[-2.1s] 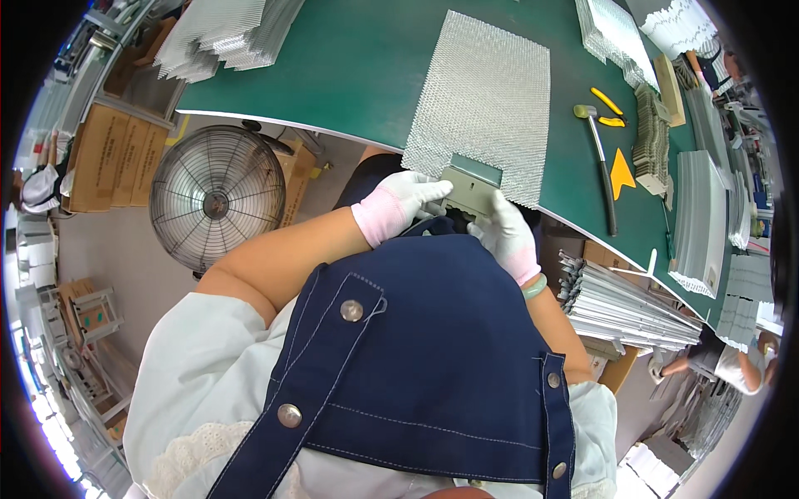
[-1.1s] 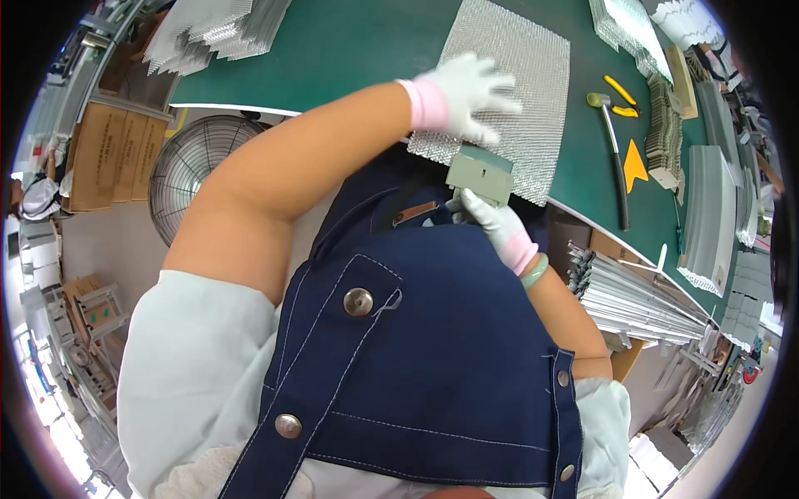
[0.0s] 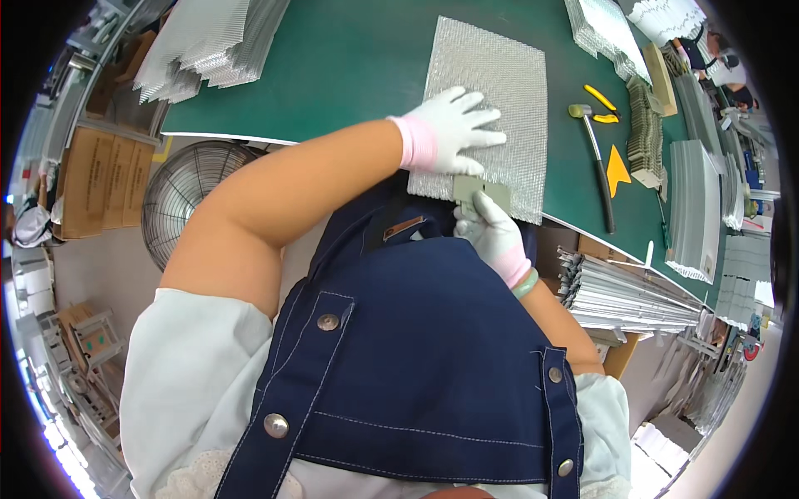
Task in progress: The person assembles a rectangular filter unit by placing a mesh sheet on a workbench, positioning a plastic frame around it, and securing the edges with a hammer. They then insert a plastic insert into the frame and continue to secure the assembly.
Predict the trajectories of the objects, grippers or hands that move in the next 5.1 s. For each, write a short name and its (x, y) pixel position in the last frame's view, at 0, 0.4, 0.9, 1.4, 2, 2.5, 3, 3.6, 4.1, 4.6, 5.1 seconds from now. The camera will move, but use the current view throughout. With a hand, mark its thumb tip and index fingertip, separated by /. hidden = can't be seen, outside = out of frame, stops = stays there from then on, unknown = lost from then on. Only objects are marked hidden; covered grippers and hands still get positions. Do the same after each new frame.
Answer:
silver mesh sheet: (484, 115) (485, 123) (491, 111) (496, 94) (496, 94) (496, 94) (496, 94) (496, 94) (470, 119) (468, 119) (463, 122)
gray-green plastic insert: (482, 195) (483, 206) (487, 203) (488, 165) (488, 165) (488, 165) (488, 165) (488, 165) (465, 200) (467, 202) (461, 207)
bendable silver frame strip: hidden hidden hidden (590, 331) (589, 244) (477, 265) (456, 261) (452, 264) (453, 240) (455, 242) (452, 247)
left hand: (474, 168)/(502, 137) (478, 173)/(504, 149) (453, 224)/(506, 184) (512, 208)/(553, 148) (523, 56)/(539, 145) (428, 215)/(423, 191) (406, 196)/(388, 192) (405, 212)/(391, 218) (402, 190)/(391, 198) (405, 195)/(401, 202) (400, 202)/(401, 198)
right hand: (483, 190)/(461, 200) (480, 206)/(462, 209) (566, 263)/(567, 265) (593, 320)/(585, 322) (646, 300)/(640, 285) (550, 235)/(559, 202) (530, 224)/(547, 201) (526, 246)/(522, 244) (526, 215)/(524, 214) (528, 216)/(525, 213) (517, 227)/(507, 225)

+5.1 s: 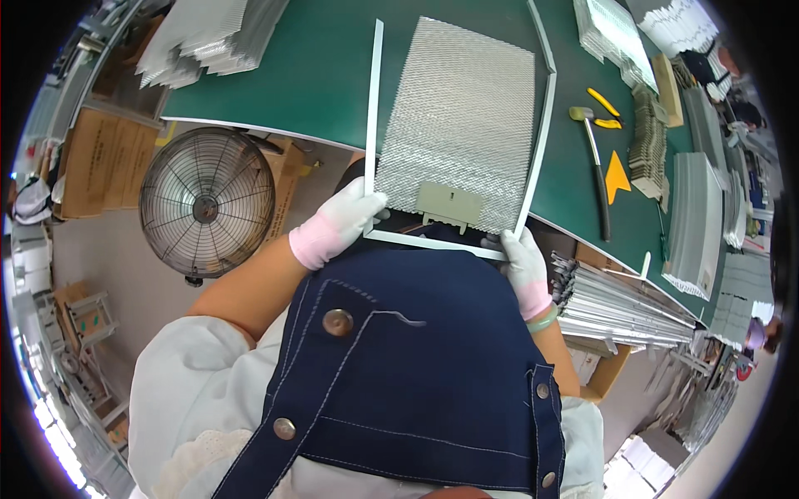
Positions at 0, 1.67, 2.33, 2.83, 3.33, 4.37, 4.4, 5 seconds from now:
silver mesh sheet: (459, 119) (475, 124) (472, 129) (464, 145) (483, 119) (512, 146) (513, 162) (460, 197)
gray-green plastic insert: (449, 205) (459, 204) (462, 208) (446, 233) (441, 249) (594, 301) stops
bendable silver frame strip: (437, 245) (446, 224) (452, 229) (429, 250) (379, 156) (598, 321) (598, 330) (596, 337)
left hand: (385, 195)/(389, 192) (421, 181)/(429, 180) (410, 166)/(407, 167) (405, 172)/(414, 166) (421, 74)/(425, 70) (430, 142)/(469, 147) (427, 167)/(466, 180) (553, 186)/(530, 147)
right hand: (507, 228)/(497, 226) (513, 209)/(505, 200) (527, 212)/(511, 212) (519, 218)/(503, 199) (519, 240)/(515, 207) (645, 206)/(636, 189) (640, 210)/(630, 196) (602, 197)/(625, 200)

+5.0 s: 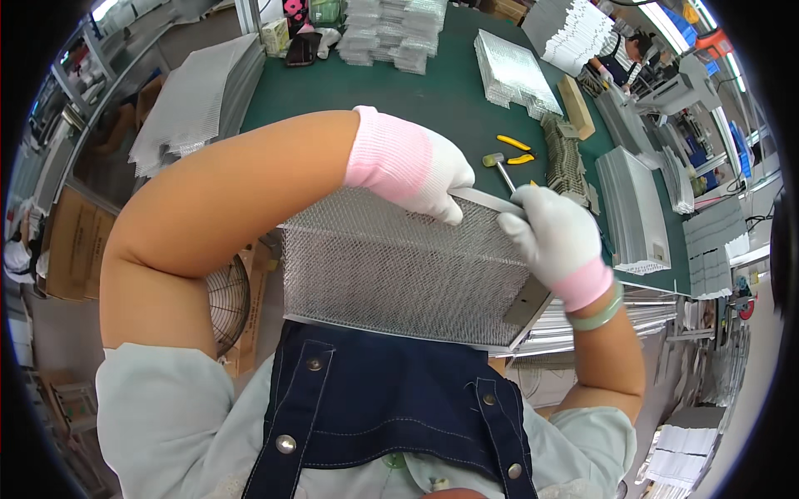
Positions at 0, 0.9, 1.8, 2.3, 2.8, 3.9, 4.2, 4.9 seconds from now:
silver mesh sheet: (406, 256) (404, 259) (410, 259) (409, 259) (385, 258) (384, 257) (386, 260) (380, 267)
gray-green plastic insert: (527, 302) (520, 296) (526, 297) (523, 299) (511, 311) (510, 302) (508, 311) hidden
bendable silver frame strip: (533, 321) (528, 314) (532, 317) (530, 319) (521, 327) (516, 329) (517, 329) (508, 336)
left hand: (456, 219)/(438, 197) (458, 217)/(436, 204) (486, 212)/(463, 199) (452, 210)/(441, 196) (434, 210)/(413, 190) (400, 196)/(380, 183) (374, 192)/(359, 178) (369, 202)/(341, 184)
right hand: (501, 216)/(524, 212) (498, 221)/(528, 228) (512, 216)/(524, 214) (505, 216)/(513, 213) (457, 204)/(476, 208) (428, 195)/(450, 200) (424, 197)/(451, 200) (384, 195)/(417, 200)

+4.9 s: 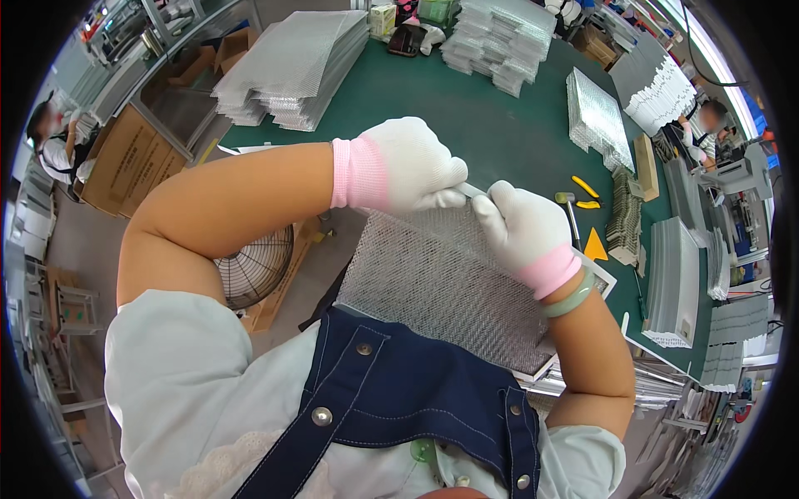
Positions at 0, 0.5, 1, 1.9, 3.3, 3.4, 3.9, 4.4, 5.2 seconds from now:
silver mesh sheet: (449, 268) (446, 263) (440, 265) (439, 270) (559, 150) (556, 155) (560, 286) (599, 221) (566, 145)
bendable silver frame strip: (549, 363) (549, 357) (546, 359) (543, 361) (500, 218) (492, 217) (524, 262) (554, 167) (508, 205)
left hand: (458, 204)/(433, 179) (442, 192)/(427, 183) (425, 192)/(409, 179) (405, 196)/(421, 190) (531, 111)/(544, 101) (535, 113)/(541, 104) (451, 226)/(454, 219) (485, 198)/(492, 185) (561, 75)/(558, 69)
right hand: (473, 201)/(498, 214) (471, 201)/(491, 211) (463, 199)/(486, 206) (460, 206)/(478, 219) (653, 163)/(647, 151) (637, 161)/(646, 141) (528, 263)/(526, 240) (526, 252)/(532, 236) (644, 147)/(649, 139)

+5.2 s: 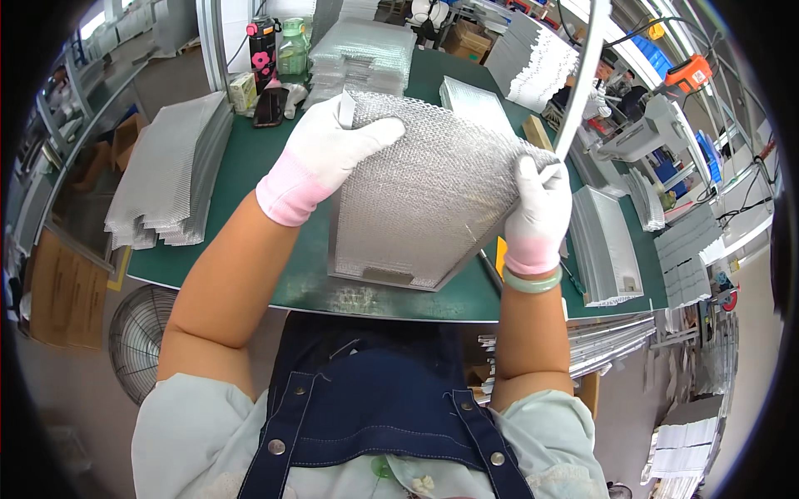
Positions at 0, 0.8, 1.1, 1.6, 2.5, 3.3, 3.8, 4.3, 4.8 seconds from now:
silver mesh sheet: (427, 197) (417, 269) (409, 270) (415, 275) (403, 287) (400, 289) (397, 284) (389, 290) (424, 264)
gray-green plastic insert: (388, 276) (380, 358) (380, 356) hidden hidden hidden hidden hidden hidden
bendable silver frame strip: (383, 283) (372, 364) (440, 188) (448, 192) (439, 218) (434, 221) (421, 203) (394, 208) (422, 187)
left hand: (399, 129)/(400, 116) (401, 202)/(407, 184) (402, 186)/(390, 158) (410, 202)/(399, 161) (382, 227)/(389, 185) (380, 241)/(386, 200) (381, 219)/(376, 176) (377, 233)/(375, 190) (385, 234)/(375, 168)
right hand: (517, 161)/(523, 146) (495, 216)/(484, 176) unknown

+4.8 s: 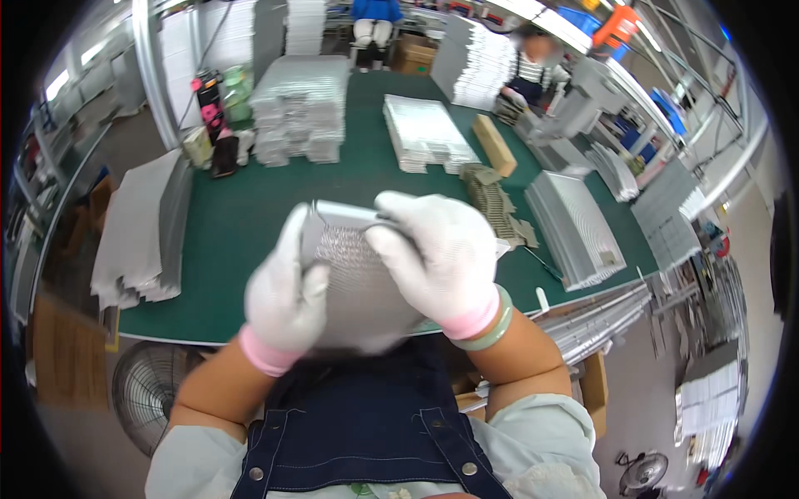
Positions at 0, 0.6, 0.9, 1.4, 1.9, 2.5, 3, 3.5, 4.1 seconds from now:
silver mesh sheet: (360, 284) (360, 200) (387, 200) (375, 210) (374, 208) (379, 195) (388, 199) (377, 202) (384, 203)
gray-green plastic insert: hidden hidden hidden (348, 179) hidden hidden (363, 166) (348, 170) (354, 171)
bendable silver frame strip: (347, 213) (356, 194) (386, 186) (372, 182) (376, 185) (378, 177) (394, 173) (381, 169) (390, 165)
hammer with black grip: (457, 312) (457, 312) (458, 265) (514, 255) (504, 274) (462, 297) stops
gray power fastening gun: (583, 96) (583, 96) (583, 96) hidden hidden (597, 104) (546, 125) (544, 155) (521, 131)
left hand: (324, 261)/(302, 203) (436, 284)/(422, 257) (439, 290)/(432, 267) (450, 289)/(438, 263) (451, 292)/(435, 265) (441, 286)/(432, 264) (464, 277)/(453, 253) (471, 272)/(456, 251) (471, 269)/(462, 246)
right hand: (378, 233)/(385, 199) (441, 284)/(452, 253) (445, 280)/(458, 276) (528, 281)/(529, 253) (531, 291)/(521, 265) (583, 88)/(592, 74) (620, 49)/(610, 44) (630, 113)/(618, 84) (545, 79)/(521, 81)

